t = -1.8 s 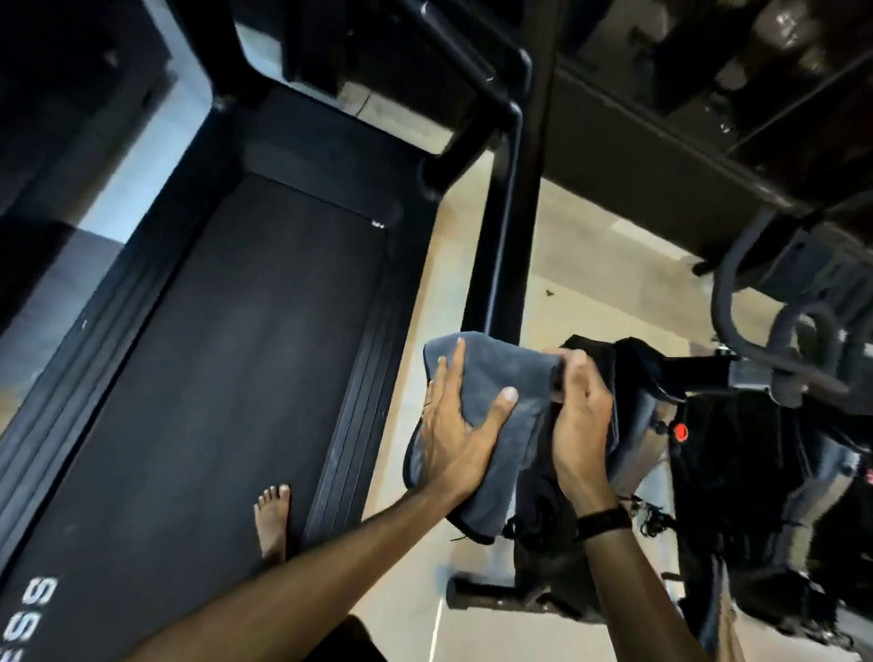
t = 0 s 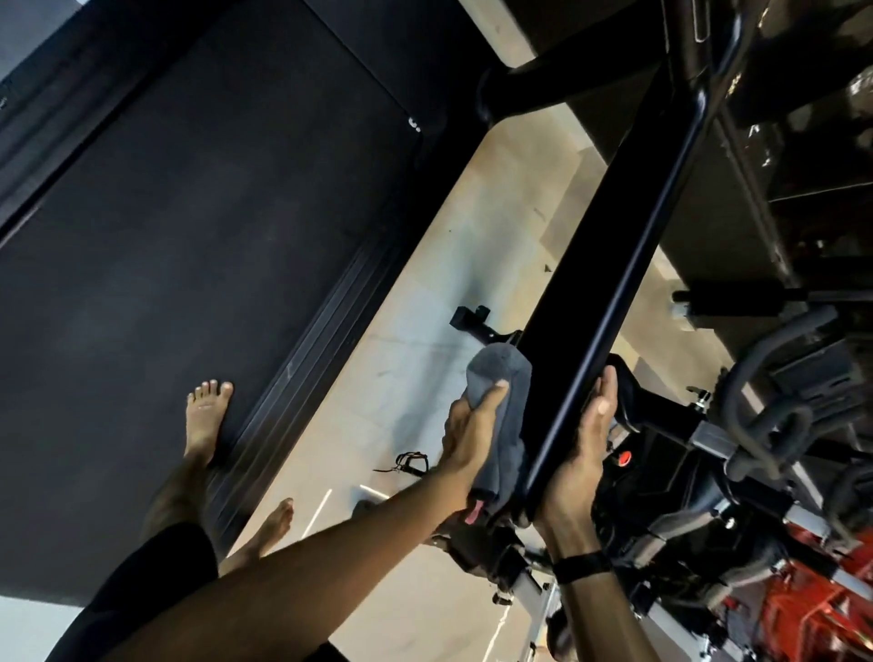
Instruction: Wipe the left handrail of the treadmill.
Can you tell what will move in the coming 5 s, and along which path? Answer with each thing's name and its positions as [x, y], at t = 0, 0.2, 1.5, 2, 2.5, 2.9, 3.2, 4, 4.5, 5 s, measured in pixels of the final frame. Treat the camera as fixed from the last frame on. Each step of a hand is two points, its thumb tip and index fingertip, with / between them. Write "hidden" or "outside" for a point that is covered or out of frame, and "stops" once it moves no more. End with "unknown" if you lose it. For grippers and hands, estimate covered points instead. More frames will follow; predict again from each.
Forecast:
gray and pink cleaning cloth: hidden hidden [555, 323] [532, 374] [530, 368] [543, 324] [545, 344] [569, 316] [576, 281] [584, 250]

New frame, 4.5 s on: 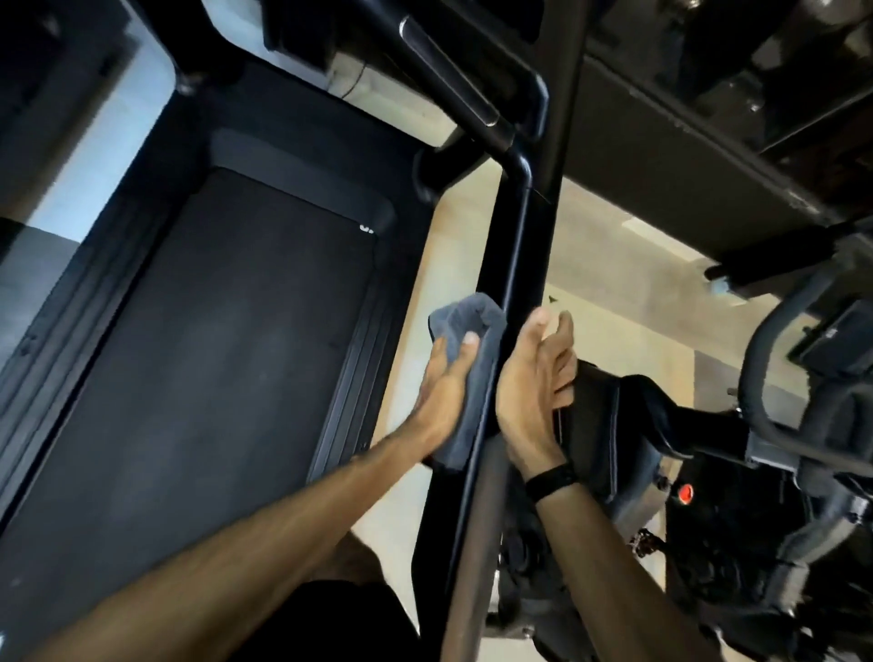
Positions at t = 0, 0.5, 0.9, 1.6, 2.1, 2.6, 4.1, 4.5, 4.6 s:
gray and pink cleaning cloth: [465, 375] [470, 337] [472, 346] [483, 284] [484, 259] [472, 230] [468, 335] [455, 446] [461, 474]
left hand: [480, 334]/[473, 334] [473, 295]/[477, 311] [469, 292]/[471, 299] [478, 231]/[485, 258] [503, 213]/[491, 194] [510, 215]/[487, 172] [501, 308]/[486, 270] [475, 421]/[471, 389] [484, 445]/[477, 399]
right hand: [543, 312]/[565, 305] [514, 221]/[560, 209] [528, 226]/[564, 211] [543, 227]/[571, 218] [549, 229]/[572, 220] [533, 234]/[565, 210] [583, 252]/[590, 237] [560, 370]/[560, 335] [589, 390]/[575, 352]

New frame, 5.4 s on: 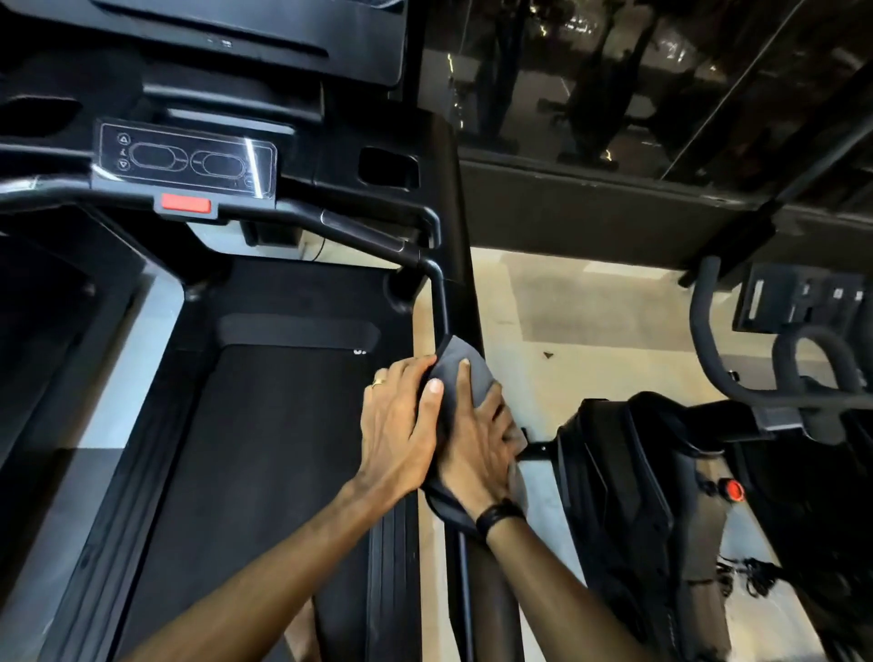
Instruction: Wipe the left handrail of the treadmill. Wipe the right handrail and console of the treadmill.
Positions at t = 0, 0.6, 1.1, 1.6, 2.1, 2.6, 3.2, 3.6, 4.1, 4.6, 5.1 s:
gray and pink cleaning cloth: [472, 426] [456, 329] [466, 408] [463, 647] outside hidden hidden hidden outside outside outside
left hand: [429, 377]/[433, 359] [444, 332]/[452, 336] [448, 409]/[434, 425] [390, 594]/[374, 584] outside unknown
right hand: [430, 414]/[471, 359] [430, 327]/[454, 284] [425, 424]/[449, 366] [428, 617]/[442, 559] outside unknown

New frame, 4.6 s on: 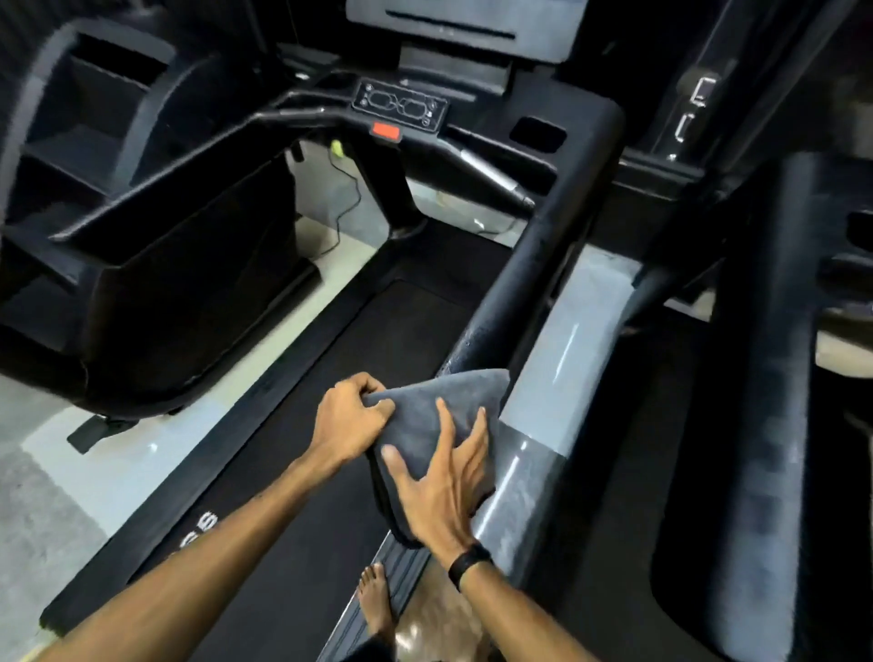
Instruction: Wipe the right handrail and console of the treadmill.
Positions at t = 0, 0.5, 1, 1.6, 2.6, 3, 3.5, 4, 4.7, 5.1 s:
gray and pink cleaning cloth: [439, 440] [451, 407] [446, 450] [483, 422] [478, 425] [504, 327] [532, 332] [529, 275] [532, 301] [565, 260]
left hand: [384, 404]/[385, 404] [384, 361]/[379, 350] [417, 347]/[412, 341] [438, 330]/[425, 324] [443, 337]/[425, 317] [447, 335]/[423, 317] [503, 256]/[482, 248] [481, 248]/[461, 258] [507, 255]/[483, 249] [508, 258]/[483, 246]
right hand: [389, 441]/[441, 400] [438, 364]/[459, 359] [452, 421]/[474, 415] [506, 391]/[503, 395] [506, 396]/[499, 409] [492, 292]/[504, 295] [546, 315]/[542, 318] [509, 242]/[527, 244] [523, 264]/[536, 273] [580, 235]/[571, 252]

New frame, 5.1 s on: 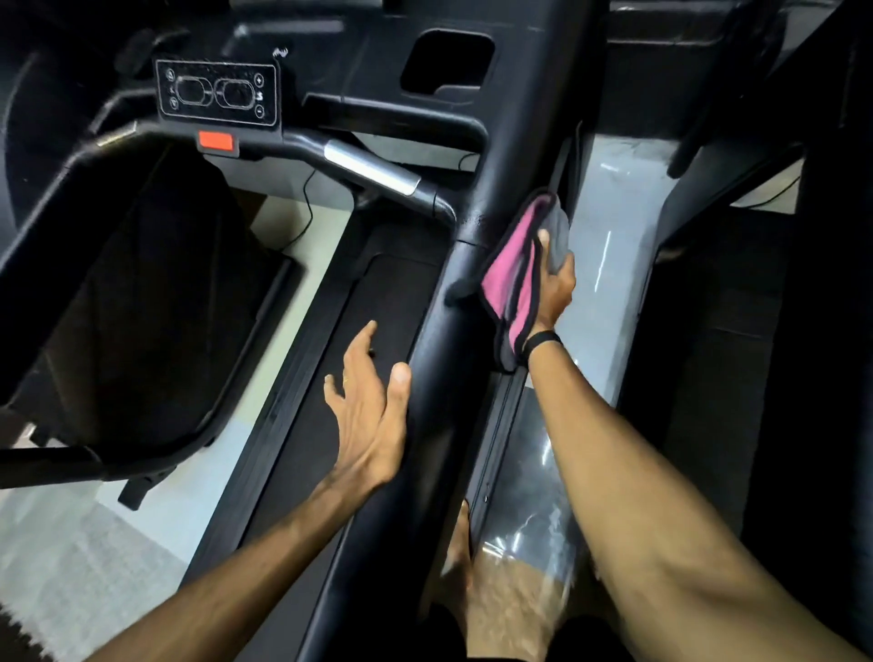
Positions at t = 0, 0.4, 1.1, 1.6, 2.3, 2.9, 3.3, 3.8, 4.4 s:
gray and pink cleaning cloth: [525, 276] [468, 397] [529, 287] [517, 176] [553, 177] [527, 172] [562, 204] [552, 105] [562, 145]
left hand: [395, 367]/[375, 324] [387, 331]/[367, 289] [477, 199]/[430, 161] [475, 188]/[423, 160] [487, 121]/[438, 103] [496, 126]/[450, 130] [515, 77]/[459, 66] [507, 2]/outside [543, 7]/[497, 8]
right hand: [538, 238]/[535, 254] [466, 350]/[492, 345] [545, 247]/[539, 256] [491, 125]/[519, 127] [566, 127]/[562, 147] [492, 133]/[521, 131] [575, 165]/[561, 173] [536, 44]/[560, 55] [568, 94]/[577, 123]

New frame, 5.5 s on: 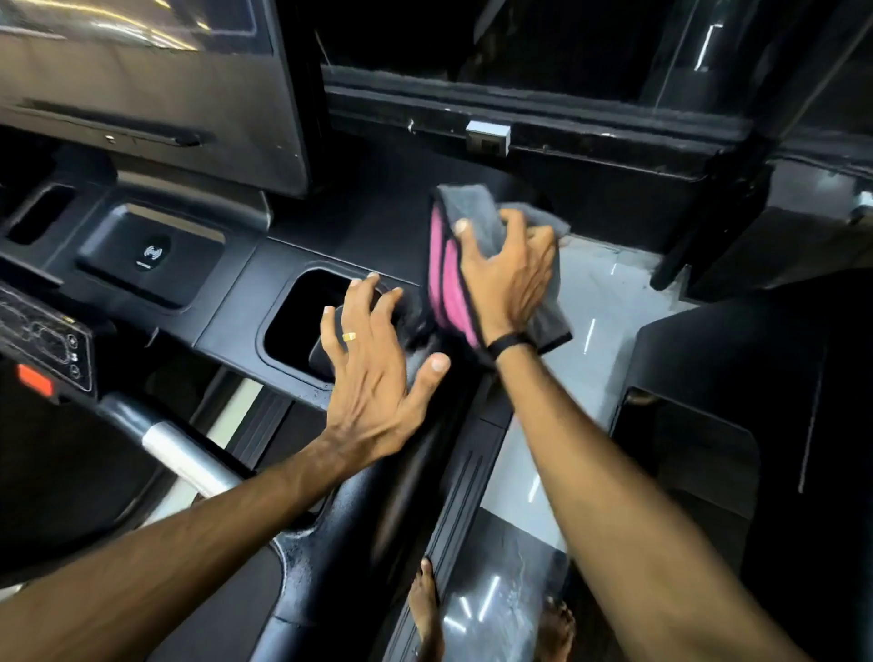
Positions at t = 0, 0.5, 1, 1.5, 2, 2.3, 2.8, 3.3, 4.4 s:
gray and pink cleaning cloth: [491, 270] [445, 265] [464, 243] [404, 433] [310, 374] [259, 327] [359, 270] [383, 395] [409, 270]
left hand: [445, 345]/[397, 295] [410, 329]/[368, 282] [362, 326]/[350, 299] [201, 406]/[194, 365] [131, 428]/[118, 405] [134, 395]/[100, 375] [147, 389]/[98, 361] [241, 340]/[224, 311] [264, 299]/[273, 307]
right hand: [463, 224]/[493, 224] [397, 234]/[419, 218] [413, 219]/[440, 214] [355, 414]/[376, 381] [234, 395]/[239, 356] [170, 350]/[204, 321] [308, 245]/[340, 231] [346, 347]/[377, 344] [342, 275]/[353, 232]

